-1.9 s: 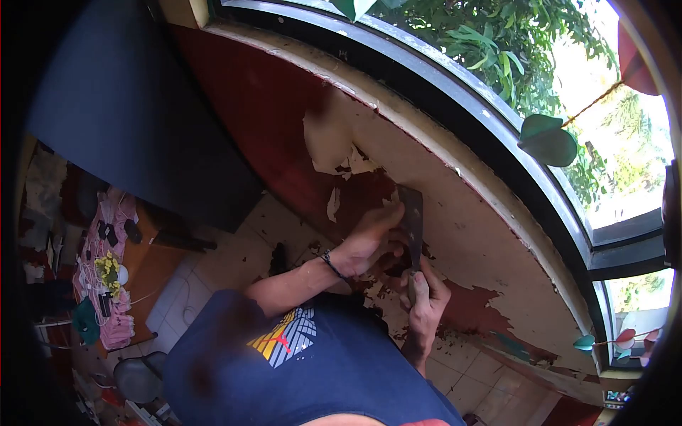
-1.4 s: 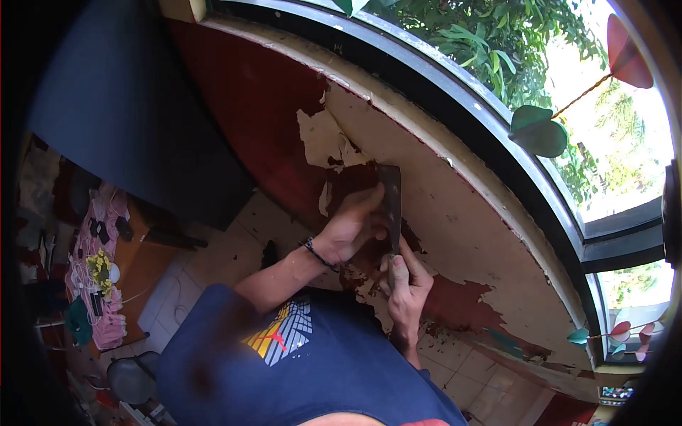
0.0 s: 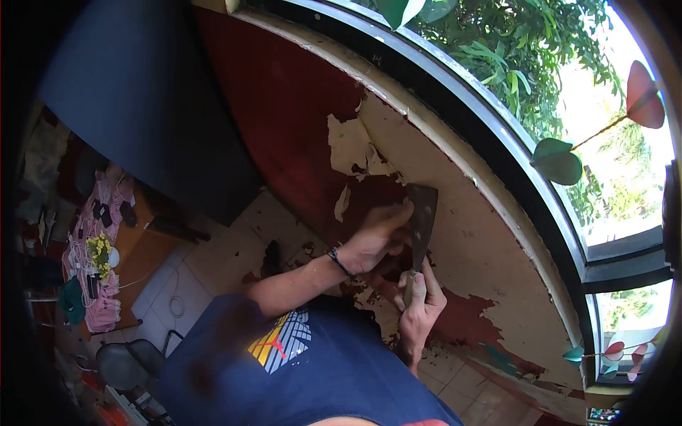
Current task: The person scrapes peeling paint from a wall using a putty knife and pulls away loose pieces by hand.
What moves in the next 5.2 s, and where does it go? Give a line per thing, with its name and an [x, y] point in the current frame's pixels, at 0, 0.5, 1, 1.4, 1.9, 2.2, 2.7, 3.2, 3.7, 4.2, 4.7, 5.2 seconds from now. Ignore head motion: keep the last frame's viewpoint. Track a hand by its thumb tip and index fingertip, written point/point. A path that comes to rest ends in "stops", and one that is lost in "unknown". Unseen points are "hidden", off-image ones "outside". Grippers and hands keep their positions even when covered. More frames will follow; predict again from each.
metal putty knife: [421, 236] [418, 234] [413, 226] [410, 223] [403, 210] [402, 208] [394, 199] [406, 212] [409, 215] [394, 197] [383, 193] [376, 170]
left hand: [407, 202]/[415, 213] [407, 207]/[414, 216] [402, 195]/[409, 205] [398, 189]/[404, 200] [390, 176]/[399, 189] [386, 174]/[395, 187] [381, 183]/[398, 196] [393, 195]/[409, 209] [399, 200]/[413, 216] [376, 173]/[400, 189] [366, 173]/[392, 203] [361, 158]/[382, 182]
right hand: [418, 274]/[420, 252] [418, 277]/[419, 254] [415, 262]/[413, 241] [414, 263]/[415, 241] [406, 247]/[410, 226] [404, 242]/[407, 221] [397, 233]/[399, 214] [412, 250]/[414, 230] [413, 252]/[413, 234] [401, 230]/[402, 212] [387, 230]/[385, 214] [381, 207]/[378, 188]

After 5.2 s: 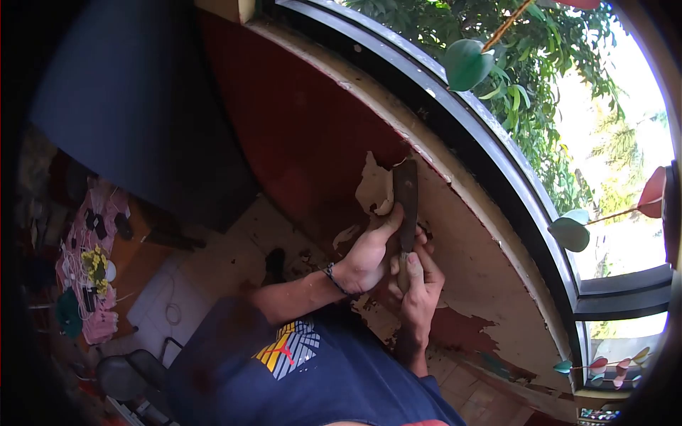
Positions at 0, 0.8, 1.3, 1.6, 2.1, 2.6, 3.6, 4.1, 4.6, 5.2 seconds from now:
metal putty knife: [407, 220] [411, 227] [415, 225] [423, 228] [410, 205] [432, 254] [359, 179] [364, 223] [429, 263] [413, 247]
large cream paint flake: [374, 186] [374, 186] [374, 186] [374, 186] [374, 186] [374, 186] [336, 167] [275, 195] hidden hidden
left hand: [393, 209]/[413, 233] [396, 215]/[422, 240] [405, 207]/[427, 248] [414, 211]/[433, 254] [392, 182]/[423, 225] [421, 242]/[443, 270] [354, 195]/[386, 204] [358, 213]/[375, 218] [421, 253]/[426, 262] [410, 243]/[421, 251]
right hand: [411, 258]/[407, 236] [414, 264]/[413, 240] [422, 263]/[408, 249] [426, 269]/[411, 255] [418, 249]/[402, 236] [438, 288]/[426, 278] [371, 213]/[368, 192] [371, 259]/[365, 241] [432, 306]/[434, 283] [426, 284]/[428, 262]

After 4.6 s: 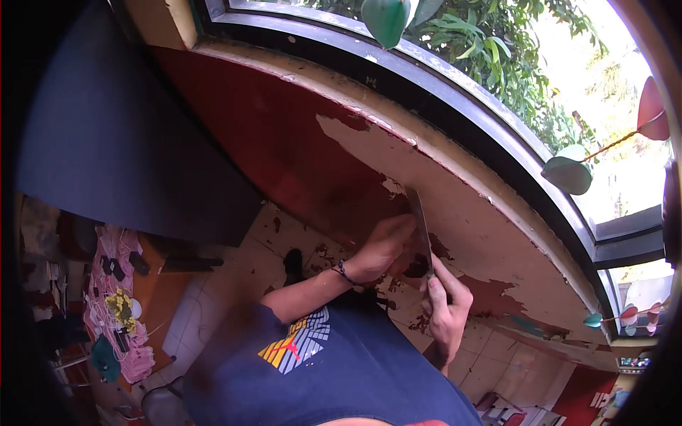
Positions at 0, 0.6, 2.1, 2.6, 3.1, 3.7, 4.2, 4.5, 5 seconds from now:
metal putty knife: [423, 234] [400, 221] [446, 248] [443, 249] [436, 249] [434, 244] [433, 247] [428, 242] [448, 251]
left hand: [413, 226]/[421, 233] [398, 218]/[412, 224] [393, 192]/[395, 195] [398, 197]/[401, 198] [398, 194]/[401, 196] [401, 195]/[403, 196] [399, 199]/[406, 199] [399, 200]/[405, 199] [391, 198]/[396, 198]
right hand: [433, 279]/[432, 255] [420, 258]/[417, 234] [458, 283]/[457, 265] [455, 285]/[453, 267] [446, 281]/[443, 264] [445, 280]/[445, 262] [442, 285]/[444, 267] [439, 278]/[439, 261] [460, 283]/[455, 269]

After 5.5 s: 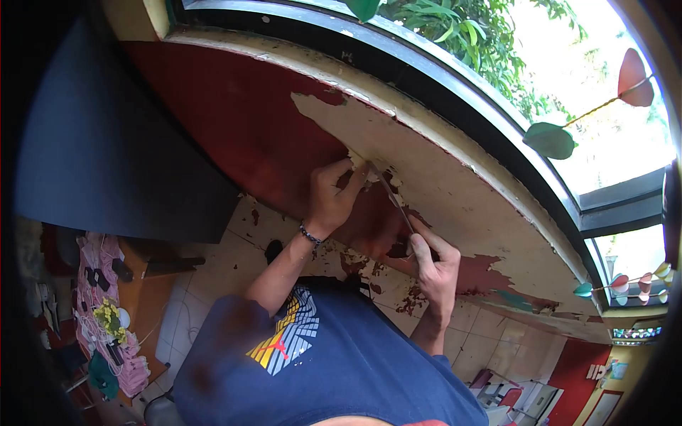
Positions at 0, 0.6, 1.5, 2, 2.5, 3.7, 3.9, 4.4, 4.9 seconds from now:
metal putty knife: [397, 204] [397, 200] [403, 207] [383, 200] [349, 171] [358, 185] [344, 178] [338, 183] [345, 181]
small cream paint flake: [360, 164] [351, 161] [352, 165] [342, 163] [323, 153] [296, 150] stops
left hand: [364, 168]/[366, 170] [346, 161]/[346, 168] [348, 162]/[342, 167] [327, 147]/[321, 149] [320, 154]/[313, 158] [304, 152]/[287, 151] [320, 180]/[311, 187] [320, 161]/[348, 186] [324, 160]/[352, 181]
right hand: [415, 237]/[415, 220] [415, 229]/[410, 214] [425, 237]/[418, 225] [404, 229]/[396, 217] [372, 201]/[363, 191] [371, 222]/[365, 202] [356, 215]/[353, 193] [345, 226]/[340, 195] [360, 218]/[352, 193]

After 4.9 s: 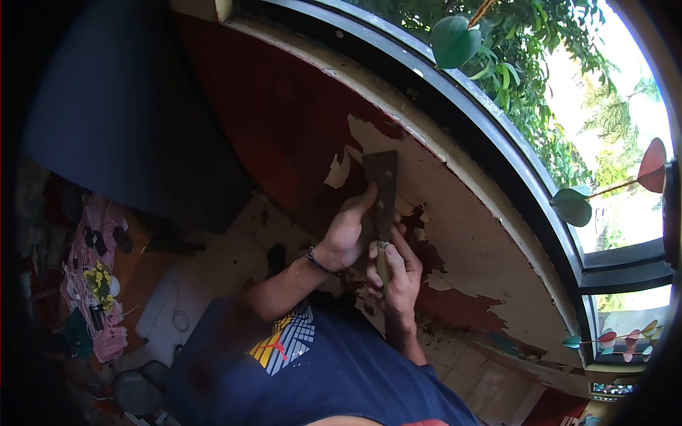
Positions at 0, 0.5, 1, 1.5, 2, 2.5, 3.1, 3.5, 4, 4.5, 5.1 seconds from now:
metal putty knife: [384, 210] [367, 187] [388, 206] [380, 203] [370, 196] [378, 202] [376, 206] [371, 192] [363, 191] [362, 178] [386, 237]
left hand: [368, 187]/[390, 212] [346, 166]/[371, 183] [366, 182]/[391, 196] [362, 176]/[386, 193] [349, 167]/[373, 187] [360, 175]/[382, 198] [356, 173]/[378, 200] [354, 167]/[374, 187] [344, 167]/[366, 187] [344, 152]/[367, 172] [373, 211]/[392, 230]
right hand: [390, 248]/[386, 222] [377, 223]/[373, 198] [395, 246]/[390, 220] [385, 237]/[379, 219] [377, 235]/[370, 212] [387, 244]/[380, 216] [386, 244]/[377, 218] [384, 232]/[374, 208] [375, 232]/[366, 206] [383, 210]/[371, 189] [389, 280]/[391, 252]

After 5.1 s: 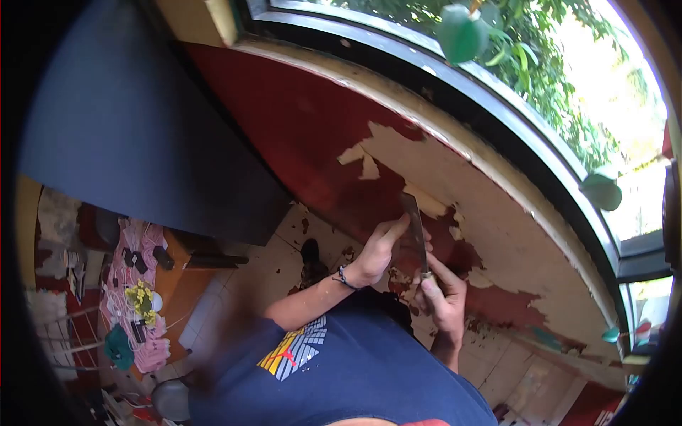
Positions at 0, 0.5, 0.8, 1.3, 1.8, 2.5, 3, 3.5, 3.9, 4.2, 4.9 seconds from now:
metal putty knife: [419, 240] [478, 254] [480, 252] [485, 266] [482, 260] [482, 269] [473, 251] [479, 269] [480, 263] [487, 271] [479, 262]
left hand: [403, 215]/[424, 232] [465, 231]/[484, 252] [465, 229]/[484, 245] [472, 241]/[488, 256] [466, 237]/[482, 255] [474, 251]/[483, 266] [465, 239]/[477, 247] [471, 249]/[484, 255] [468, 239]/[481, 248] [471, 245]/[485, 255] [471, 259]/[476, 273]
right hand: [424, 282]/[425, 254] [489, 294]/[488, 272] [499, 293]/[496, 273] [498, 302]/[495, 284] [492, 293]/[488, 277] [490, 301]/[488, 286] [485, 282]/[478, 268] [478, 305]/[483, 283] [483, 298]/[484, 281] [487, 301]/[486, 283] [481, 292]/[480, 278]

